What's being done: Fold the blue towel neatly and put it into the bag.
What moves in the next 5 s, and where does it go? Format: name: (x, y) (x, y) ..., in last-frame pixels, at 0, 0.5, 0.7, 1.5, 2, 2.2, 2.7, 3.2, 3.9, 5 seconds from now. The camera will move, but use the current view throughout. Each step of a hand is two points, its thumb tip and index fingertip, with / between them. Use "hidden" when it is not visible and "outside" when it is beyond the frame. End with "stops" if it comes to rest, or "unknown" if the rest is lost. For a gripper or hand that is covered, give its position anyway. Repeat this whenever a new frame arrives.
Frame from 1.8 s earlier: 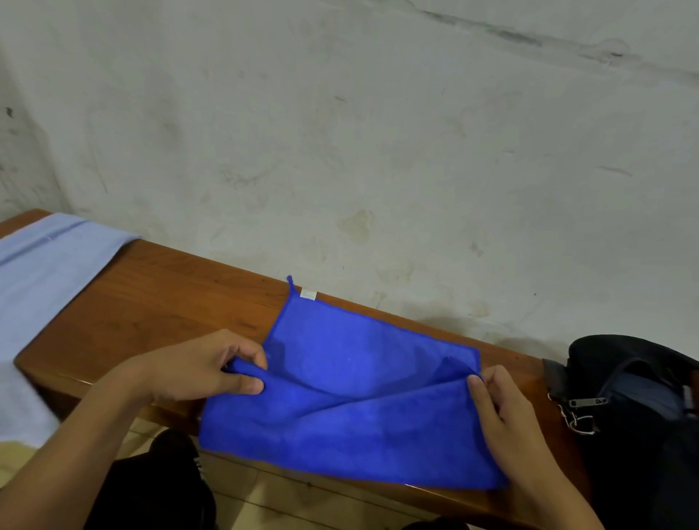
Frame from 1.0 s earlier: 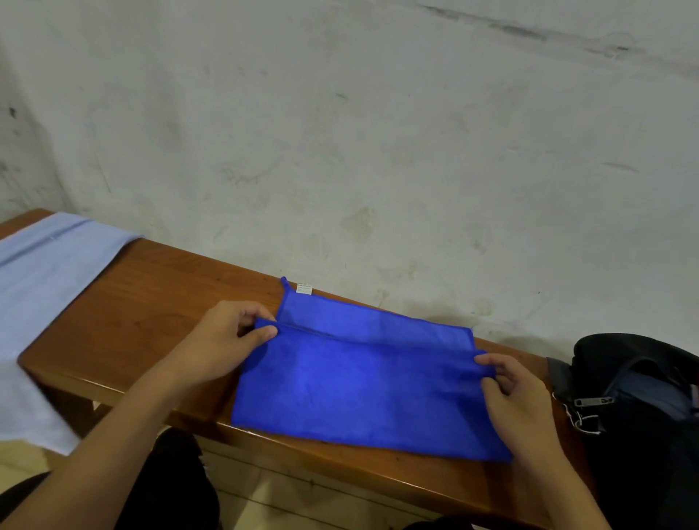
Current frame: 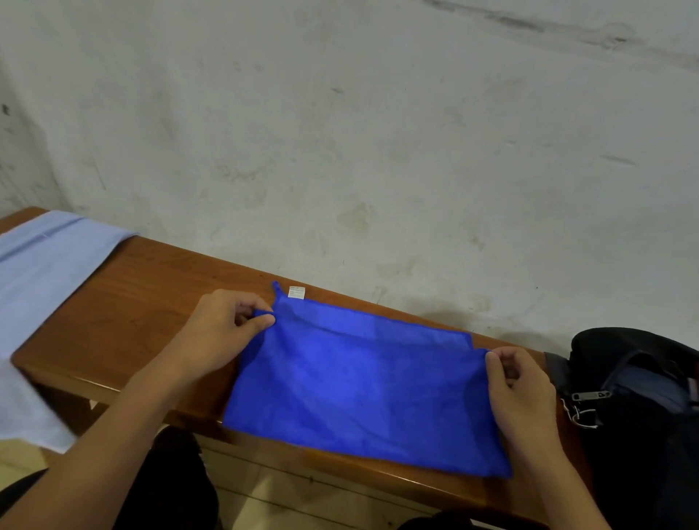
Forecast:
royal blue towel: (369, 385) (369, 368) (375, 356) (382, 340) (384, 309) (385, 314) (372, 365) (364, 369) (369, 392) (369, 392)
left hand: (271, 316)/(279, 319) (260, 289)/(267, 290) (268, 276)/(271, 281) (278, 320)/(279, 331) (306, 292)/(310, 298) (300, 303)/(303, 307) (266, 358)/(258, 372) (301, 329)/(284, 352) (323, 365)/(325, 355) (350, 378)/(340, 321)
right hand: (489, 352)/(486, 355) (518, 338)/(504, 345) (514, 322)/(508, 326) (512, 341)/(504, 347) (474, 330)/(462, 330) (478, 340)/(469, 348) (492, 379)/(485, 406) (438, 392)/(446, 407) (430, 392)/(428, 396) (396, 375)/(406, 328)

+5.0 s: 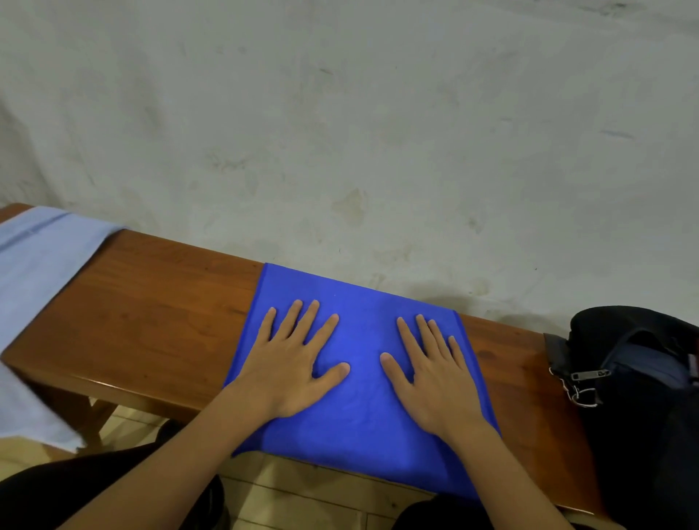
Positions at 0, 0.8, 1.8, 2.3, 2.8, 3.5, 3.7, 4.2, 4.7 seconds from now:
royal blue towel: (363, 377) (363, 377) (376, 376) (375, 354) (380, 353) (378, 369) (380, 377) (375, 393) (373, 396)
left hand: (347, 365)/(336, 308) (331, 342)/(314, 299) (285, 433)/(329, 387) (249, 385)/(287, 360) (255, 366)/(281, 363) (270, 332)/(282, 344) (269, 316)/(274, 335) (268, 312)/(268, 332) (270, 302)/(282, 308)
right hand: (394, 361)/(403, 313) (403, 345)/(426, 313) (404, 500)/(395, 443) (465, 410)/(457, 399) (499, 368)/(498, 364) (506, 364)/(496, 382) (505, 359)/(494, 378) (489, 352)/(484, 374) (495, 352)/(488, 361)

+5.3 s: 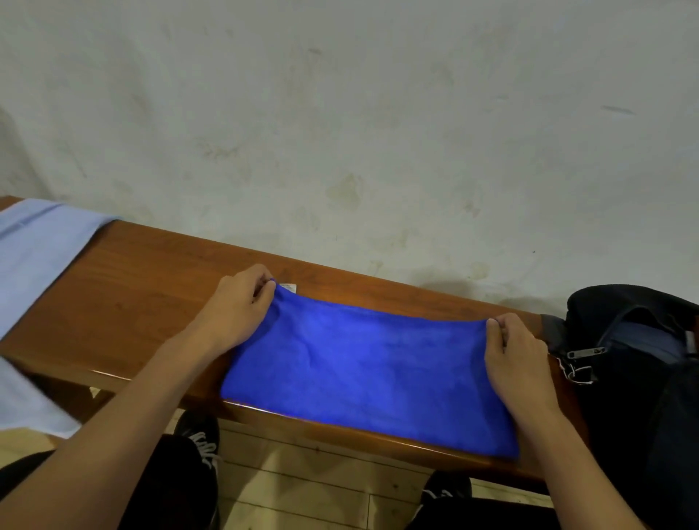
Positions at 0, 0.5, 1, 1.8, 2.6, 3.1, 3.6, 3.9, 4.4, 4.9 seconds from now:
royal blue towel: (371, 370) (369, 373) (365, 369) (364, 361) (362, 362) (363, 360) (361, 361) (361, 363) (367, 355) (366, 347)
left hand: (272, 280)/(275, 290) (269, 298)/(272, 298) (265, 288)/(268, 288) (264, 287)/(269, 287) (258, 290)/(262, 284) (255, 286)/(264, 283) (251, 288)/(258, 285) (254, 287)/(258, 271) (265, 277)/(271, 264) (353, 334)/(348, 298)
right hand: (491, 318)/(488, 334) (474, 338)/(475, 341) (474, 328)/(479, 333) (473, 322)/(474, 326) (472, 322)/(475, 325) (480, 316)/(479, 307) (474, 319)/(468, 321) (475, 325)/(466, 323) (485, 312)/(472, 312) (386, 351)/(391, 307)

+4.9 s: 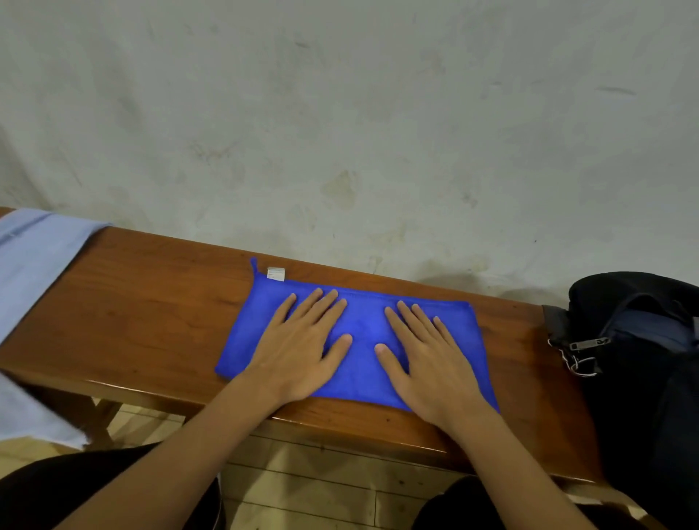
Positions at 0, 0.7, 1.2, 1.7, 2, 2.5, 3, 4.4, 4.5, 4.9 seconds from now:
royal blue towel: (363, 345) (359, 355) (356, 360) (358, 352) (362, 324) (372, 293) (364, 357) (353, 349) (353, 349) (344, 349)
left hand: (348, 332)/(343, 296) (261, 301)/(264, 278) (256, 290)/(259, 288) (249, 281)/(255, 277) (240, 248)/(245, 253) (211, 207)/(221, 204) (257, 274)/(263, 274) (284, 323)/(267, 282) (281, 319)/(258, 278) (261, 336)/(245, 295)
right hand: (382, 349)/(387, 304) (449, 328)/(447, 309) (459, 312)/(465, 311) (471, 301)/(478, 299) (493, 282)/(497, 269) (554, 261)/(548, 257) (478, 302)/(479, 300) (371, 341)/(375, 295) (357, 349)/(359, 301) (346, 354)/(348, 304)

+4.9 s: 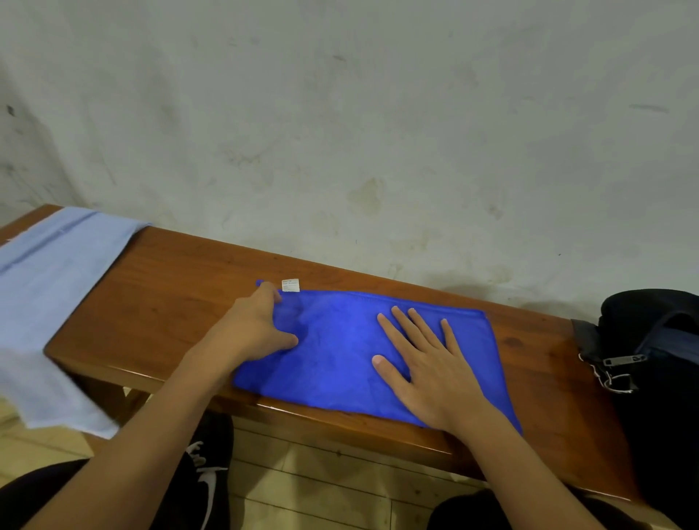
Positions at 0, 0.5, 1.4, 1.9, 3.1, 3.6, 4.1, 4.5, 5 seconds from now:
royal blue towel: (378, 354) (377, 354) (365, 342) (354, 342) (404, 377) (422, 400) (431, 399) (431, 413) (432, 414)
left hand: (296, 338)/(280, 298) (295, 322)/(284, 291) (301, 297)/(304, 245) (332, 297)/(331, 244) (396, 322)/(379, 282) (391, 351)/(383, 306) (411, 343)/(408, 330) (400, 326)/(404, 334) (403, 336)/(402, 336)
right hand: (384, 359)/(381, 311) (378, 361)/(380, 314) (367, 395)/(376, 311) (324, 358)/(342, 294) (442, 369)/(436, 354) (459, 352)/(460, 368) (490, 333)/(478, 360) (488, 360)/(494, 347) (499, 365)/(499, 366)

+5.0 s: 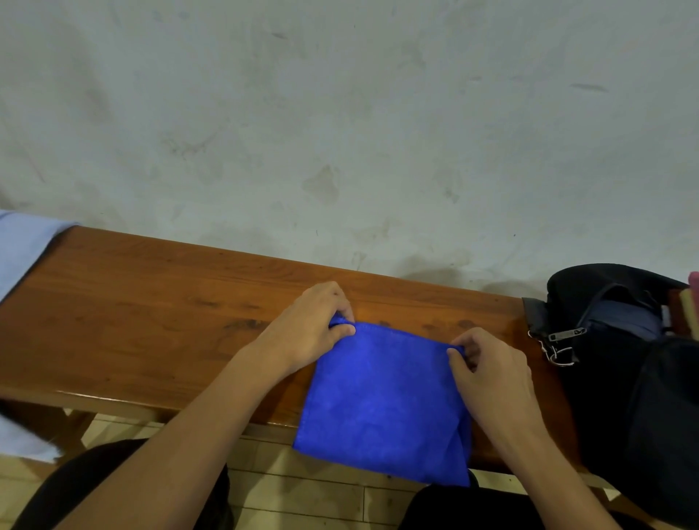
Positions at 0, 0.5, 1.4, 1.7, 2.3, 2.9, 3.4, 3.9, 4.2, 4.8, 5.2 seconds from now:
royal blue towel: (388, 403) (393, 407) (358, 283) (350, 292) (348, 302) (342, 342) (344, 307) (338, 358) stops
left hand: (356, 327)/(355, 326) (357, 330)/(360, 329) (283, 221)/(296, 224) (291, 220)/(302, 220) (290, 233)/(300, 239) (291, 329)/(295, 340) (296, 261)/(309, 266) (292, 282)/(289, 278) (376, 346)/(370, 299) (380, 363)/(384, 313) (322, 330)/(311, 285)
right hand: (451, 348)/(451, 350) (457, 351)/(454, 342) (461, 255)/(464, 244) (450, 254)/(450, 244) (443, 259)/(437, 252) (426, 343)/(413, 338) (428, 277)/(420, 268) (422, 294)/(417, 288) (394, 343)/(399, 334) (372, 329)/(374, 293) (377, 339)/(415, 303)

